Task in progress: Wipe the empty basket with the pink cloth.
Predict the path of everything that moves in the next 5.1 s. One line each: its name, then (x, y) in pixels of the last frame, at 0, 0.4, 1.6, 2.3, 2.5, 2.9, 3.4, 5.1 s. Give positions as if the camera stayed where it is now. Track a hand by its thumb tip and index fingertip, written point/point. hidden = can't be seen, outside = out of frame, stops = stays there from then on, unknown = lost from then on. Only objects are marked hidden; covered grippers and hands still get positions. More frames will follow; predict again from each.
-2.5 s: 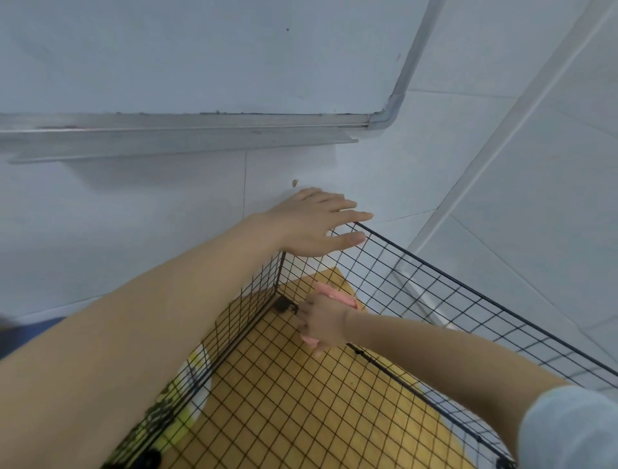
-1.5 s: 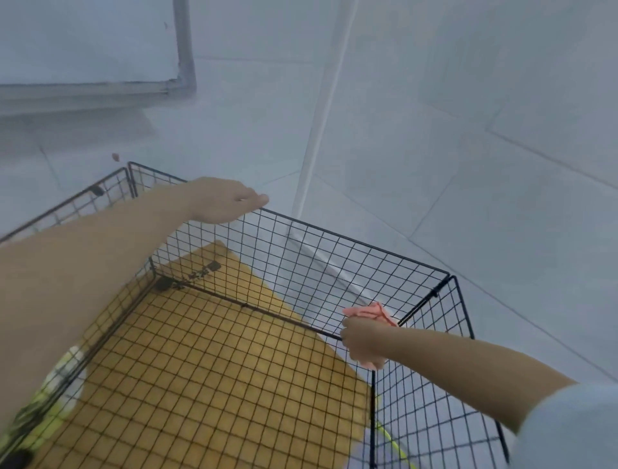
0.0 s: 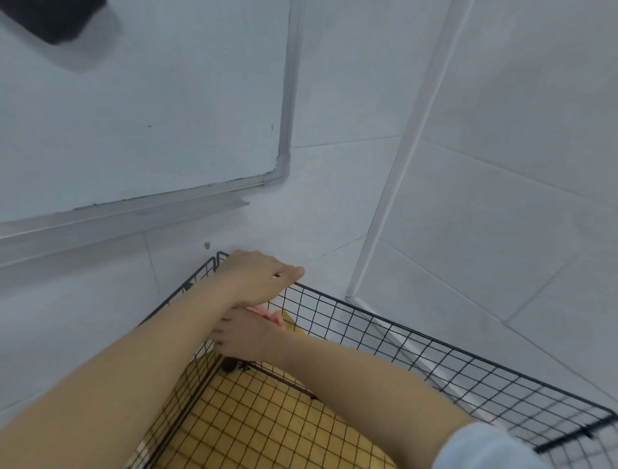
pink cloth: hidden (281, 323) (496, 419) (258, 291) (258, 292) (317, 317) (482, 378) outside
black wire basket: (328, 401) (325, 418) (333, 430) (269, 414) (272, 414) (317, 425) outside outside
left hand: (302, 268)/(299, 270) (303, 275)/(294, 263) (299, 274)/(288, 257) (267, 237)/(273, 257) (265, 241)/(270, 260) (274, 257)/(263, 252) (446, 337)/(416, 316) (536, 394)/(498, 339)

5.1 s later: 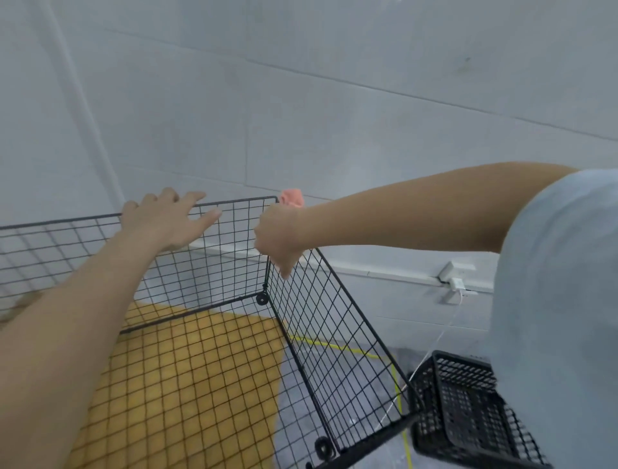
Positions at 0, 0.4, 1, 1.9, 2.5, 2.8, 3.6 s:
pink cloth: (290, 208) (340, 300) (303, 360) (293, 262) (346, 407) (265, 308) (274, 275)
black wire basket: (193, 343) (185, 352) (181, 353) (160, 369) (176, 359) (174, 353) (133, 367)
right hand: (281, 280)/(281, 250) (329, 405)/(336, 362) (270, 394)/(269, 353) (284, 312)/(281, 290) (321, 444)/(324, 416) (243, 330)/(236, 302) (263, 311)/(247, 291)

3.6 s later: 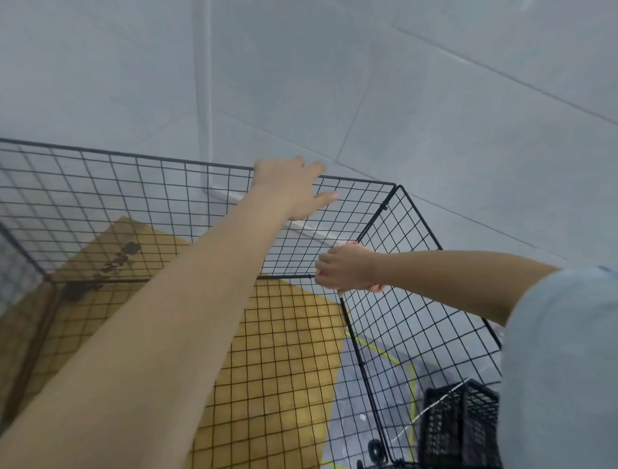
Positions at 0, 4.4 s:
pink cloth: (357, 263) (234, 405)
black wire basket: (227, 319) (183, 330)
right hand: (338, 297)/(327, 272) (244, 410)/(217, 419)

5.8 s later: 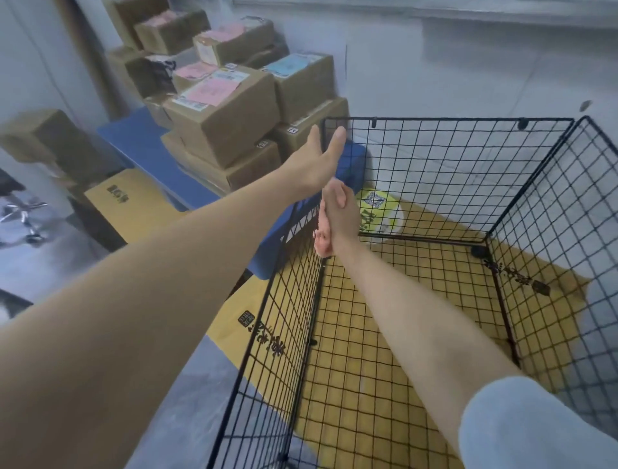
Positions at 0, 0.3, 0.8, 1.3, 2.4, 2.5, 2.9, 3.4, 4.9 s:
pink cloth: (324, 224) (324, 278) (318, 251) (307, 291) (305, 318) (300, 317) (300, 283) (302, 263) (292, 337)
black wire basket: (415, 300) (408, 295) (425, 327) (427, 336) (416, 340) (414, 339) (414, 308) (415, 298) (404, 325)
left hand: (343, 129)/(314, 125) (341, 128)/(315, 123) (339, 148)/(313, 145) (323, 161)/(303, 162) (322, 159)/(301, 159) (320, 155)/(303, 158) (334, 129)/(328, 144) (335, 124)/(335, 141) (326, 170)/(311, 166)
right hand: (331, 185)/(324, 200) (330, 240)/(325, 248) (340, 181)/(326, 184) (314, 247)/(304, 258) (319, 265)/(308, 270) (314, 262)/(306, 256) (306, 224)/(302, 211) (305, 203)/(306, 193) (305, 300)/(310, 288)

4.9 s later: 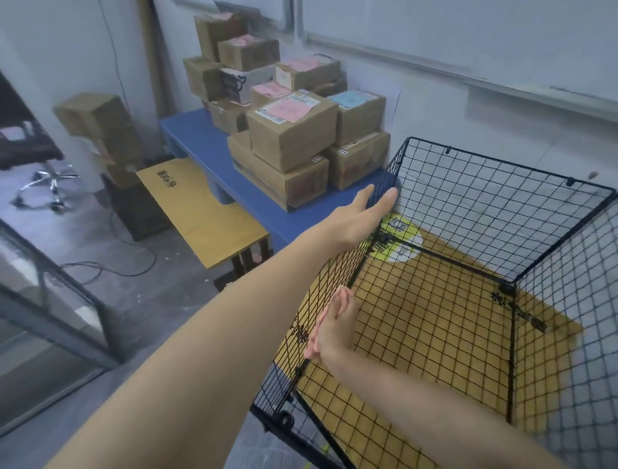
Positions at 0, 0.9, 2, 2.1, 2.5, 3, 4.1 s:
pink cloth: (323, 326) (310, 306) (296, 377) (292, 376) (265, 360) (270, 364) (349, 408)
black wire basket: (435, 319) (450, 346) (444, 336) (448, 339) (455, 343) (447, 358) (459, 337)
left hand: (394, 188)/(372, 184) (382, 188)/(371, 189) (380, 197)/(365, 188) (380, 196)/(365, 187) (384, 194)/(367, 185) (381, 198)/(365, 190) (384, 205)/(367, 190)
right hand: (339, 295)/(342, 287) (304, 297)/(331, 262) (280, 379)/(303, 341) (279, 376)/(303, 334) (240, 403)/(264, 322) (249, 414)/(263, 364) (344, 417)/(322, 384)

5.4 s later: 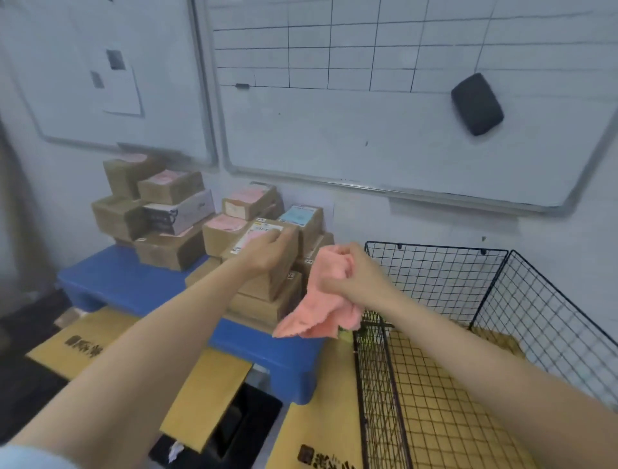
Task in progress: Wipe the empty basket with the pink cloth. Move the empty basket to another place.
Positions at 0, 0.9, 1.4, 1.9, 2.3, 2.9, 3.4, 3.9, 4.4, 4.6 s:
pink cloth: (321, 298) (331, 395) stops
black wire basket: (459, 372) (474, 375) (482, 346) (484, 344) (483, 343) (479, 339) (523, 358) (600, 441) outside hidden
left hand: (297, 223)/(287, 239) (379, 274)/(357, 257) (399, 286)/(370, 253) (395, 286)/(364, 258) (404, 289)/(368, 253) (396, 295)/(366, 252) (399, 273)/(362, 226) (398, 284)/(350, 223) (377, 290)/(298, 193) (303, 308)/(190, 194)
right hand: (321, 283)/(330, 253) (388, 295)/(393, 262) (513, 278)/(517, 246) (528, 297)/(534, 259) (524, 299)/(537, 265) (532, 301)/(536, 264) (548, 280)/(550, 232) (589, 281)/(597, 216) outside outside

